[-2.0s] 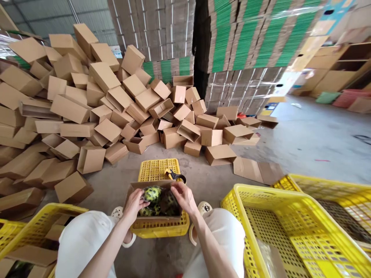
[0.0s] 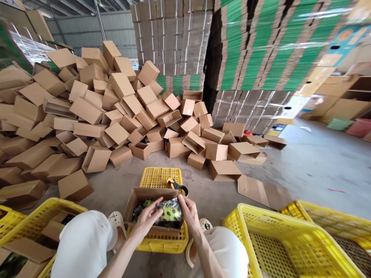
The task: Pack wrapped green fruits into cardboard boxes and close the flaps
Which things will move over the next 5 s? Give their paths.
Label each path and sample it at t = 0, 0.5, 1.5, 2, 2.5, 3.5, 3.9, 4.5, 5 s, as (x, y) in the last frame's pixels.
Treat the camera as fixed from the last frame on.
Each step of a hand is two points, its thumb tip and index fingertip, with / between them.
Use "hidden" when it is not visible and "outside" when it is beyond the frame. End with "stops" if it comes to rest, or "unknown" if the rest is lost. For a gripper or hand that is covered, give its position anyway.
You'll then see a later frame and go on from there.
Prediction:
plastic-wrapped green fruit: (170, 210) (173, 212) (166, 208) (166, 202) (169, 215) hidden hidden hidden hidden
plastic-wrapped green fruit: hidden hidden hidden hidden (150, 207) (160, 201) (164, 212) (160, 205) (163, 204)
left hand: (161, 207)/(162, 199) (162, 206)/(163, 206) (159, 201)/(161, 202) (156, 204)/(152, 192) (153, 225)/(159, 220) (155, 197)/(154, 201) (159, 202)/(160, 198) (150, 193)/(151, 196) (155, 197)/(155, 195)
right hand: (179, 195)/(174, 199) (181, 195)/(177, 198) (176, 199)/(173, 200) (174, 200)/(172, 197) (174, 205)/(170, 204) (163, 211)/(163, 196) (167, 207)/(161, 205) (169, 203)/(166, 200) (170, 203)/(169, 205)

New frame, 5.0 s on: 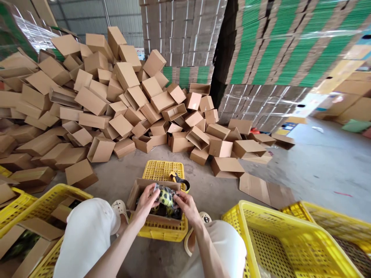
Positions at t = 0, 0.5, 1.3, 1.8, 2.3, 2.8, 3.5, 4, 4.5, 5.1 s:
plastic-wrapped green fruit: (166, 197) (162, 196) (168, 198) (170, 207) hidden hidden hidden hidden hidden hidden
plastic-wrapped green fruit: hidden hidden hidden hidden (154, 206) (160, 198) (166, 201) (167, 200) (170, 198) (169, 198)
left hand: (158, 189)/(159, 188) (156, 186)/(158, 189) (153, 187)/(155, 187) (152, 206)/(159, 205) (153, 200)/(153, 203) (156, 189)/(154, 190) (161, 193)/(161, 197) (160, 190)/(154, 197) (163, 199)/(158, 187) (166, 202)/(168, 189)
right hand: (173, 196)/(172, 198) (170, 200)/(167, 191) (177, 191)/(175, 197) (171, 196)/(169, 200) (170, 198)/(166, 196) (164, 206)/(164, 190) (175, 192)/(175, 204) (176, 191)/(179, 203) (179, 189)/(179, 200) (179, 188)/(174, 188)

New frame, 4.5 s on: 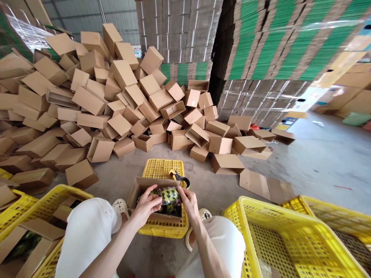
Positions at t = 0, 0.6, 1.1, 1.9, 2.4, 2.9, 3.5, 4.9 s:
plastic-wrapped green fruit: (169, 195) (168, 195) (167, 196) (170, 205) (170, 205) (170, 205) hidden hidden
left hand: (162, 197)/(158, 185) (165, 200)/(167, 187) (160, 187)/(165, 188) (146, 201)/(147, 200) unknown
right hand: (177, 187)/(178, 198) (178, 186)/(173, 185) (175, 188)/(173, 195) (170, 190)/(167, 192) (169, 193)/(166, 195) (168, 194)/(164, 196) (170, 193)/(171, 202) (170, 194)/(168, 191)

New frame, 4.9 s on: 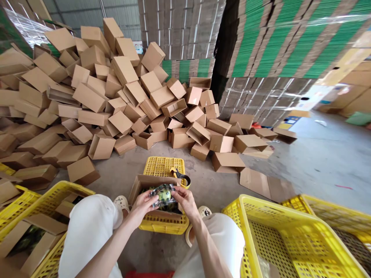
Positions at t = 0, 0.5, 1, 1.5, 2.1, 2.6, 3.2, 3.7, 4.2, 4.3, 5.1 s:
left hand: (158, 195)/(158, 192) (157, 192)/(157, 193) (156, 190)/(157, 191) (158, 194)/(158, 189) (153, 192)/(153, 187) unknown
right hand: (172, 192)/(169, 189) (171, 191)/(168, 187) (173, 189)/(171, 187) (172, 190)/(169, 188) (171, 190)/(169, 188) (171, 191)/(168, 189) (168, 196)/(166, 184) (172, 192)/(171, 189) (175, 188)/(175, 190) (173, 189)/(174, 190) (171, 195)/(170, 198)

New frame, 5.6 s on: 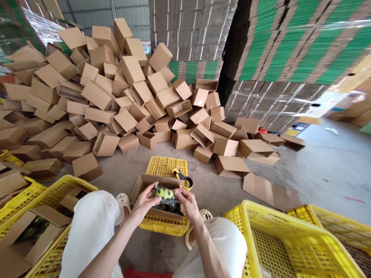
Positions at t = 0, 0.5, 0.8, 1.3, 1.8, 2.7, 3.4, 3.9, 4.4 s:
plastic-wrapped green fruit: hidden (173, 205) (173, 205) (173, 205) (174, 201) (166, 194) (169, 196) (179, 185) (180, 187)
left hand: (160, 197)/(157, 183) (147, 192)/(150, 186) (155, 199)/(158, 198) (150, 191)/(155, 186) (176, 213)/(178, 194) (162, 188)/(162, 189) (165, 197)/(164, 186) (167, 212)/(176, 205) (177, 207)/(177, 208)
right hand: (175, 191)/(174, 194) (176, 189)/(174, 186) (175, 190)/(172, 188) (180, 186)/(175, 185) (182, 187)/(178, 185) (171, 196)/(174, 190) (177, 193)/(173, 190) (188, 184)/(185, 186) (188, 185)/(184, 187)

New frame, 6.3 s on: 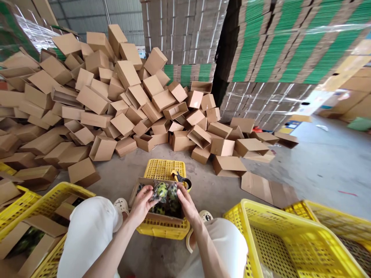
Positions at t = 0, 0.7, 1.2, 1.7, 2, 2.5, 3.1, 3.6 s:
plastic-wrapped green fruit: (173, 198) (176, 207) (176, 207) hidden hidden hidden hidden hidden
plastic-wrapped green fruit: (161, 192) (168, 204) (168, 204) (168, 204) (168, 204) (168, 204) hidden hidden
plastic-wrapped green fruit: hidden hidden hidden hidden hidden (157, 210) (158, 201) (169, 195)
left hand: (153, 190)/(152, 189) (156, 206)/(160, 204) (156, 213)/(162, 209) (157, 214)/(160, 213) (155, 216)/(161, 210) (153, 210)/(157, 208) (159, 193)/(159, 196) (162, 192)/(163, 190)
right hand: (179, 190)/(175, 183) (180, 189)/(177, 191) (176, 191)/(174, 193) (175, 193)/(174, 195) (176, 193)/(175, 194) (175, 193)/(174, 194) (175, 194)/(173, 192) (174, 193)/(172, 195)

